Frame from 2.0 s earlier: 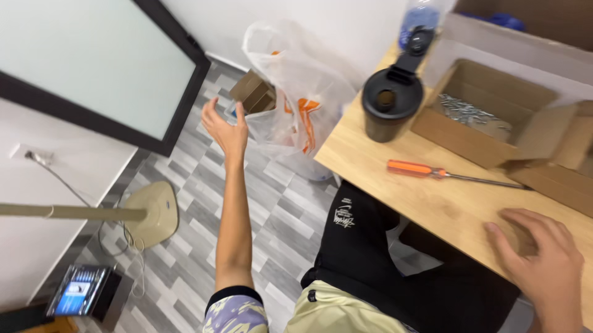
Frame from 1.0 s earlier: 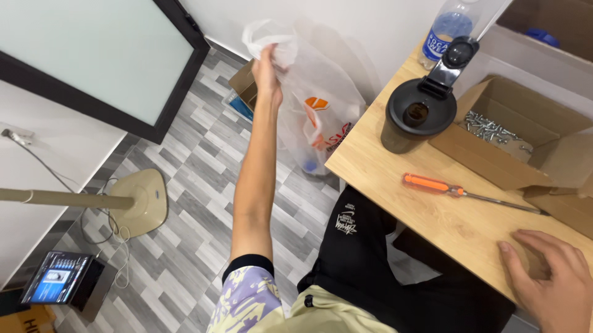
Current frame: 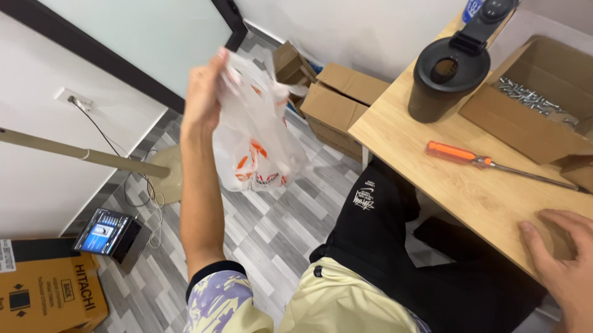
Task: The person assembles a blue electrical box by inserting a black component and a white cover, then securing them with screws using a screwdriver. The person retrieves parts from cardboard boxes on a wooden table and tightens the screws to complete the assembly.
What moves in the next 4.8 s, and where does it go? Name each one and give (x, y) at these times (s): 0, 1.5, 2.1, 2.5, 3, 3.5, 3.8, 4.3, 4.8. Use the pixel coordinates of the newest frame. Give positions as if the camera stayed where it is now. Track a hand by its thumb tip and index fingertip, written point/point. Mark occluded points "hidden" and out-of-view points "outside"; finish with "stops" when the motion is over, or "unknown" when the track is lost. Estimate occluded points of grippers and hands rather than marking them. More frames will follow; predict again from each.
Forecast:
white plastic bag with orange print: (258, 131) (341, 173) stops
blue socket cover with black insert: hidden hidden hidden hidden hidden outside (569, 165) (516, 190) (542, 212)
left hand: (225, 52)/(238, 84) (528, 96)/(542, 87) outside outside outside outside (560, 191)/(585, 154) (517, 206)/(511, 190) (533, 243)/(553, 212)
right hand: (521, 222)/(535, 215) (514, 219)/(527, 210) (526, 220)/(540, 210) (526, 218)/(538, 209) (534, 217)/(541, 208) (534, 219)/(541, 209) (532, 217)/(543, 205) (519, 219)/(549, 195) (520, 223)/(555, 201)

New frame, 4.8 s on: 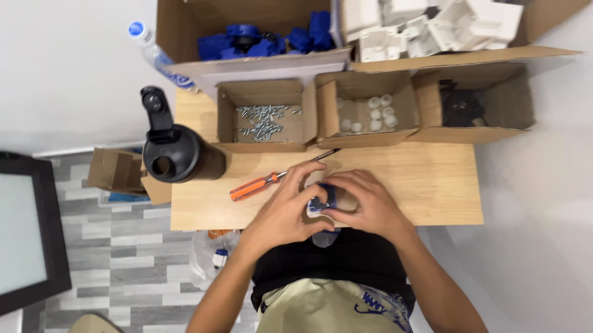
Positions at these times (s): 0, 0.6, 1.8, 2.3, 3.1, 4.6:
black square gasket: hidden hidden (456, 138) (297, 179) (318, 189) (321, 190)
left hand: (331, 227)/(321, 201) (441, 91)/(451, 103) (454, 164)/(459, 129) (282, 194)/(285, 181) (300, 190)/(306, 189) (306, 199)/(311, 201)
right hand: (324, 209)/(325, 181) (329, 209)/(335, 182) (330, 209)/(332, 182) (324, 206)/(326, 176) (332, 192)/(332, 198) (339, 197)/(335, 206)

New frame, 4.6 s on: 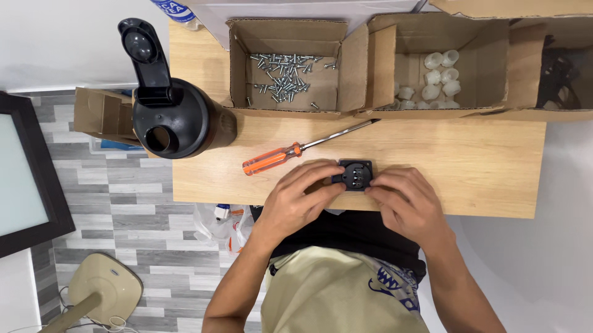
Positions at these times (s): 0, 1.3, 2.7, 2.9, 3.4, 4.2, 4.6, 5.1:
blue socket cover with black insert: (355, 176) (356, 178) (370, 187) (371, 189) (378, 191) (374, 187) (369, 182) (371, 181)
black square gasket: (356, 175) (357, 178) (372, 190) (373, 191) (379, 192) (375, 187) (372, 181) (373, 180)
white socket housing: outside outside outside outside outside outside (477, 88) (319, 191)
left hand: (338, 186)/(344, 188) (343, 195)/(344, 192) (360, 194)/(374, 175) (365, 186)/(372, 176) (368, 178)/(371, 168) outside (474, 154)/(502, 30) (332, 218)/(315, 180)
right hand: (375, 184)/(369, 194) (369, 193)/(367, 193) (384, 177)/(383, 174) (386, 176)/(383, 171) (361, 210)/(367, 169) (366, 203)/(374, 167) (361, 200)/(368, 163) (362, 196)/(370, 163)

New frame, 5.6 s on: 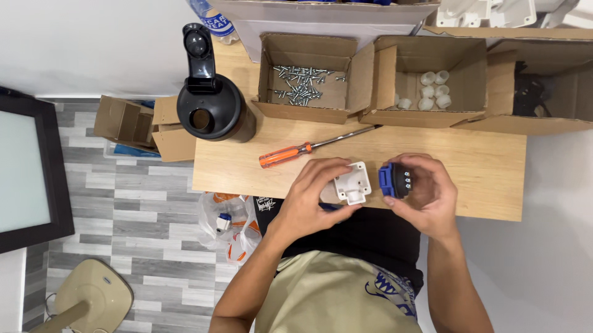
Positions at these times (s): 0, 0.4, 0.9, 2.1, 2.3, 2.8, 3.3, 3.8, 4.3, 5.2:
blue socket cover with black insert: (395, 180) (395, 174) (405, 175) (359, 174) (359, 173) (357, 174) (358, 173) (359, 174) (360, 177) (362, 181)
left hand: (360, 203)/(352, 168) (340, 198)/(344, 157) (354, 201)/(357, 167) (352, 194)/(361, 159) (351, 193)/(359, 151) (349, 196)/(350, 149) (365, 190)/(367, 168) (362, 192)/(368, 170) (354, 193)/(376, 172) (348, 184)/(355, 183)
right hand: (381, 200)/(404, 160) (377, 189)/(404, 154) (380, 187)/(417, 158) (358, 195)/(375, 152) (357, 196)/(372, 154) (359, 192)/(371, 154) (358, 192)/(368, 152) (357, 191)/(366, 153) (357, 191)/(370, 154) (357, 193)/(372, 151)

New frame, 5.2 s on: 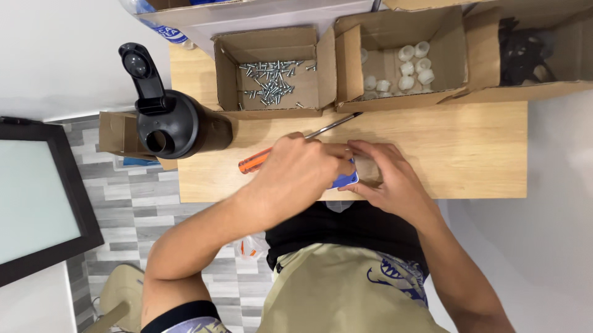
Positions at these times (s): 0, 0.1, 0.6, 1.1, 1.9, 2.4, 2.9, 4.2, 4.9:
blue socket cover with black insert: (345, 175) (345, 175) (342, 175) (337, 168) (339, 168) (341, 164) (346, 163) (351, 165) (356, 164)
white socket housing: (347, 179) (347, 178) (343, 179) (336, 171) (337, 170) (338, 166) (337, 165) (339, 167) (342, 167)
small white threaded cap: hidden hidden hidden hidden hidden (282, 151) (291, 173) (308, 176) (306, 176)
left hand: (328, 181)/(335, 180) (328, 175)/(340, 178) (328, 189)/(348, 178) (395, 49)/(407, 61) (399, 46)/(415, 42) (289, 159)/(285, 146) (292, 179)/(292, 163) (309, 178)/(310, 169) (307, 189)/(296, 160)

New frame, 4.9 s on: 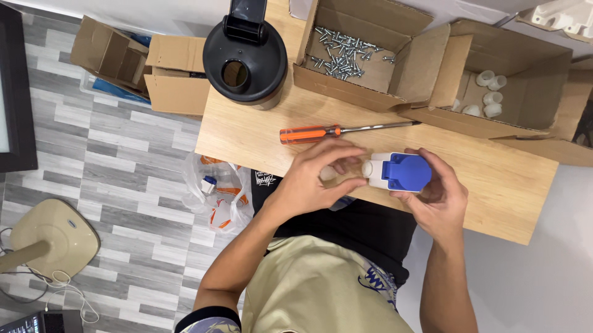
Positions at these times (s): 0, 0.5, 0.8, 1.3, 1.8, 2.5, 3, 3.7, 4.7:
orange-handled screwdriver: (335, 130) (335, 130) (335, 130) (335, 130) (335, 130) (335, 130) (335, 130) (351, 136) (382, 92)
left hand: (363, 182)/(364, 150) (365, 170)/(375, 174) (373, 174)/(376, 162) (376, 173)/(377, 159) (378, 173)/(382, 161) (378, 175)/(384, 164) (376, 177)/(380, 174) (329, 142)/(339, 130) (345, 100)/(340, 105)

